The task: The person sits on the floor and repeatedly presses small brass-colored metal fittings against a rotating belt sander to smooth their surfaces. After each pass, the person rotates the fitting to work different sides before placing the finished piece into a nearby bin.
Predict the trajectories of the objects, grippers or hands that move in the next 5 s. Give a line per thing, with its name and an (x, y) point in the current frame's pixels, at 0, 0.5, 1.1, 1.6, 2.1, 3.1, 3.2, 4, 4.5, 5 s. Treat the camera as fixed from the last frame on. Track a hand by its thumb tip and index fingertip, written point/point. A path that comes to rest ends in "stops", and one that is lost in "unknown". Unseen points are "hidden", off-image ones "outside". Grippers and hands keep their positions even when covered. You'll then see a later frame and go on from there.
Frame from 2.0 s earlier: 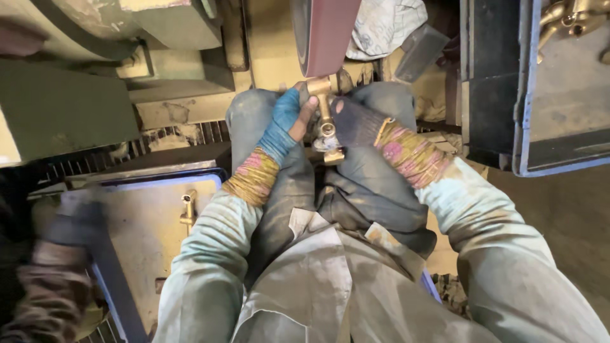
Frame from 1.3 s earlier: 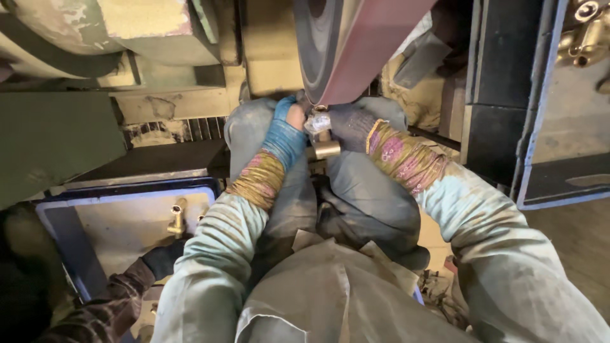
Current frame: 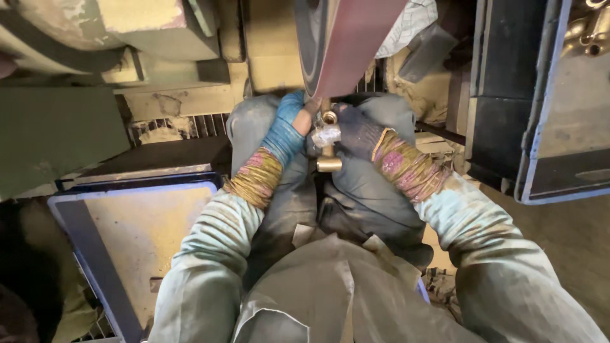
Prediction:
brass T-ended pipe fitting: (328, 124) (330, 130) (331, 119) (352, 185) (368, 90) (371, 71) (369, 76) (375, 133) (357, 73) (388, 47)
left hand: (319, 99)/(320, 101) (321, 99)/(325, 91) (321, 96)/(326, 98) (296, 164)/(299, 142) (334, 137)/(328, 126) (336, 104)/(329, 103) (335, 104)/(328, 106) (333, 149)/(323, 136) (332, 119)/(326, 110) (334, 101)/(328, 101)
right hand: (317, 139)/(318, 130) (320, 144)/(320, 131) (321, 135)/(319, 128) (403, 172)/(366, 164) (377, 92)/(371, 83) (350, 85)/(362, 68) (353, 98)/(364, 82) (356, 144)/(356, 129) (357, 87)/(356, 73) (348, 66)/(356, 42)

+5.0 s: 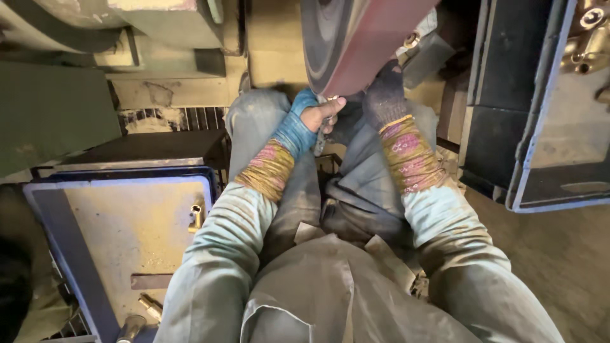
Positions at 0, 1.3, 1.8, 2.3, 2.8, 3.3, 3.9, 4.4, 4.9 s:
brass T-ended pipe fitting: (400, 51) (350, 192) (384, 148) (369, 62) (407, 57) (380, 80) (374, 141) (365, 66) (408, 52)
left hand: (342, 101)/(336, 101) (327, 172)/(324, 150) (325, 151)/(331, 156) (343, 107)/(336, 104) (344, 98)/(341, 95) (342, 97)/(338, 98) (326, 148)/(324, 138) (338, 110)/(331, 107) (341, 105)/(338, 101)
right hand: (357, 67)/(367, 43) (376, 165)/(365, 146) (410, 151)/(388, 135) (360, 67)/(367, 54) (350, 47)/(356, 33) (362, 98)/(368, 85) (375, 149)/(378, 134) (364, 76)/(369, 64) (360, 70)/(364, 57)

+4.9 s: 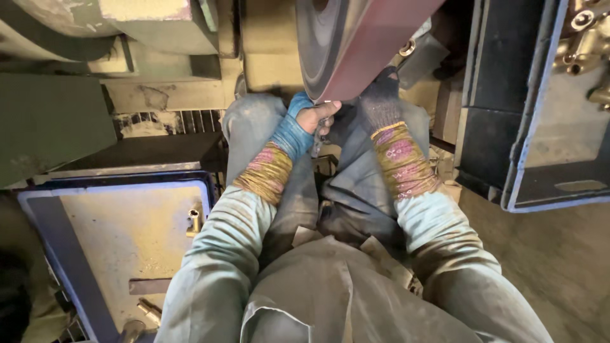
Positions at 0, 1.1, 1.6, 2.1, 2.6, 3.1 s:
brass T-ended pipe fitting: (402, 52) (361, 101) (227, 213) (167, 224) hidden hidden
left hand: (338, 105)/(334, 101) (331, 101)/(326, 109) (216, 195)/(207, 175) (151, 202)/(146, 212) (228, 149)/(221, 141) (254, 147)/(235, 130)
right hand: (355, 71)/(359, 59) (351, 120)/(353, 109) (269, 215)/(274, 200) (349, 184)/(359, 175) (590, 122)/outside (592, 83)/(603, 80)

